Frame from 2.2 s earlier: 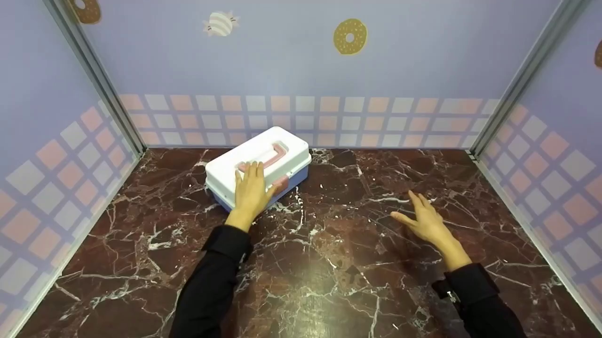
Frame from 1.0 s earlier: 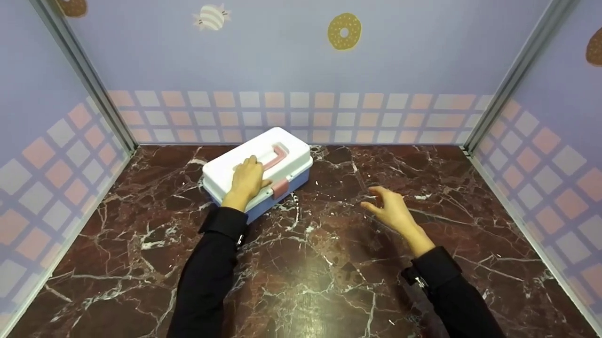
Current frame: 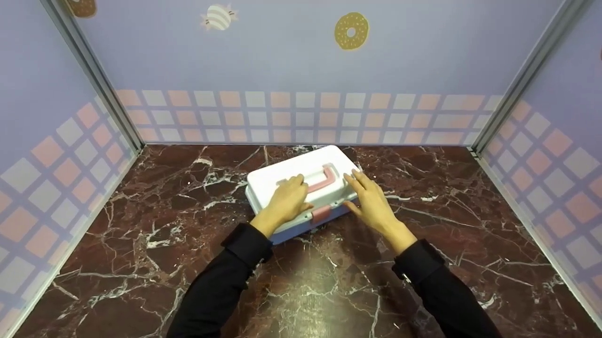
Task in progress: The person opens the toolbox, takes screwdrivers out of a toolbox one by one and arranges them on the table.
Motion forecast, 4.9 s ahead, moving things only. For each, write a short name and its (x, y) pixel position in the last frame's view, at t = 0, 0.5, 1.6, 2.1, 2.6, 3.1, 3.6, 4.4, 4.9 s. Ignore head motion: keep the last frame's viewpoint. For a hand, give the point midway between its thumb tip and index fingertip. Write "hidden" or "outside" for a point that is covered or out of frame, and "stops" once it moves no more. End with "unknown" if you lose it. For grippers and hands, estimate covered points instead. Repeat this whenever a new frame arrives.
blue toolbox with white lid: (304, 192) (323, 202) (327, 207) (333, 217) (337, 223) stops
left hand: (306, 198) (324, 208) (290, 184) (303, 214) (313, 232) (343, 232) (353, 247) (354, 248) (348, 242)
right hand: (341, 185) (351, 195) (369, 197) (368, 182) (354, 175) (361, 186) (362, 210) (370, 209) (373, 205)

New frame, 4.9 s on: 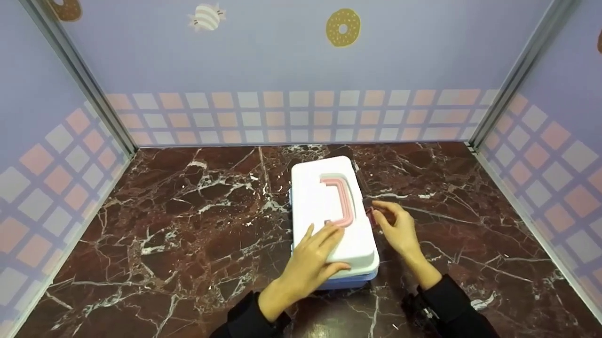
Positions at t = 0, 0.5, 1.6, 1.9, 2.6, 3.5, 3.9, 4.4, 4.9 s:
blue toolbox with white lid: (333, 223) (329, 220) (323, 218) (321, 219) (298, 223) (294, 227) stops
left hand: (344, 244) (322, 238) (338, 236) (302, 226) (209, 253) (212, 265) (211, 217) (222, 212) (220, 214)
right hand: (369, 205) (363, 219) (331, 201) (335, 199) (360, 234) (359, 233) (358, 231) (324, 207) (301, 200)

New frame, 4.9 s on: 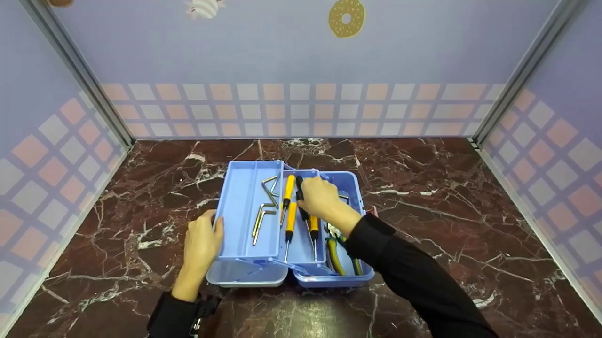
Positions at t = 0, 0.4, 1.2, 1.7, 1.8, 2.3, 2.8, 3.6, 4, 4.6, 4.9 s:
large black screwdriver: (305, 217) (304, 216) (323, 172) (390, 164) (403, 165) (464, 198) (493, 226) (502, 236) (502, 235) (502, 238) (503, 240)
right hand: (300, 197) (297, 201) (316, 171) (383, 163) (397, 167) (454, 196) (489, 219) (497, 225) (495, 224) (437, 189) (388, 182)

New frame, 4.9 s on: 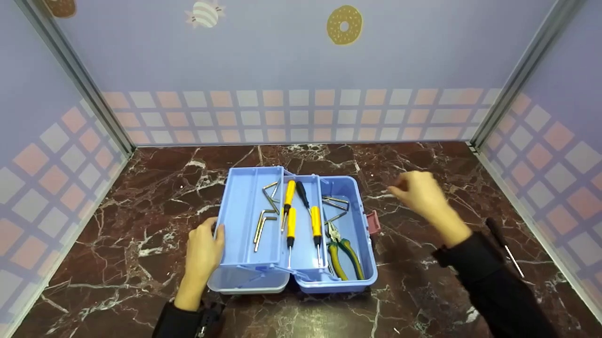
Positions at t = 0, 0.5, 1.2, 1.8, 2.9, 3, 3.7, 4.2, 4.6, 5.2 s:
yellow-handled screwdriver: (291, 236) (291, 236) (291, 236) (290, 234) (341, 186) (359, 184) (445, 208) (474, 225) (479, 233) (480, 235)
right hand: (388, 186) (322, 201) (290, 225) (287, 227) (339, 187) (354, 184) (441, 207) (472, 221) (475, 230) (476, 232)

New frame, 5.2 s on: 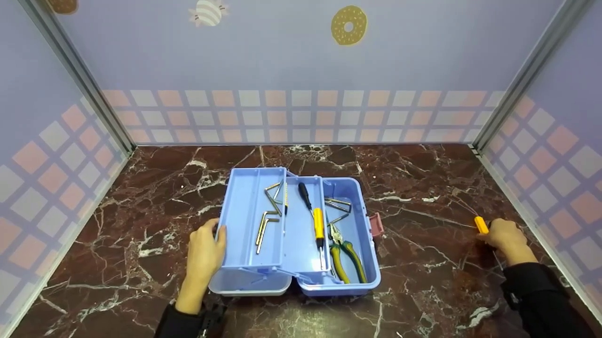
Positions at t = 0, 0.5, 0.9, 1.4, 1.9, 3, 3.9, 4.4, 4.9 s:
yellow-handled screwdriver: (320, 237) (320, 237) (320, 237) (320, 237) (319, 236) (310, 213) (407, 187) (460, 213) (466, 231)

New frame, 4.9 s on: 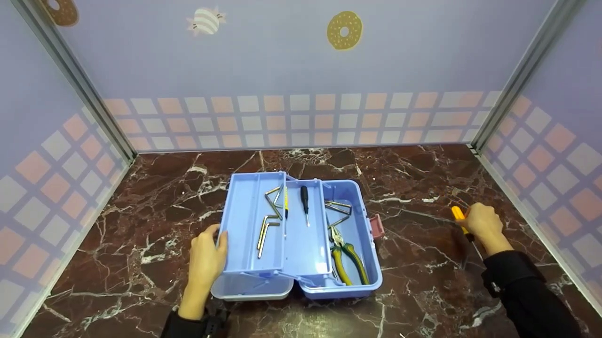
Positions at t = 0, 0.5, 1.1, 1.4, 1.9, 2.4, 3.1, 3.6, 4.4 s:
small black screwdriver: (306, 204) (306, 204) (306, 204) (306, 204) (306, 204) (306, 204) (304, 205) (307, 202) (335, 177)
right hand: (457, 219) (458, 224) (455, 222) (454, 216) (402, 194) (328, 190) (301, 190) (302, 190) (328, 172)

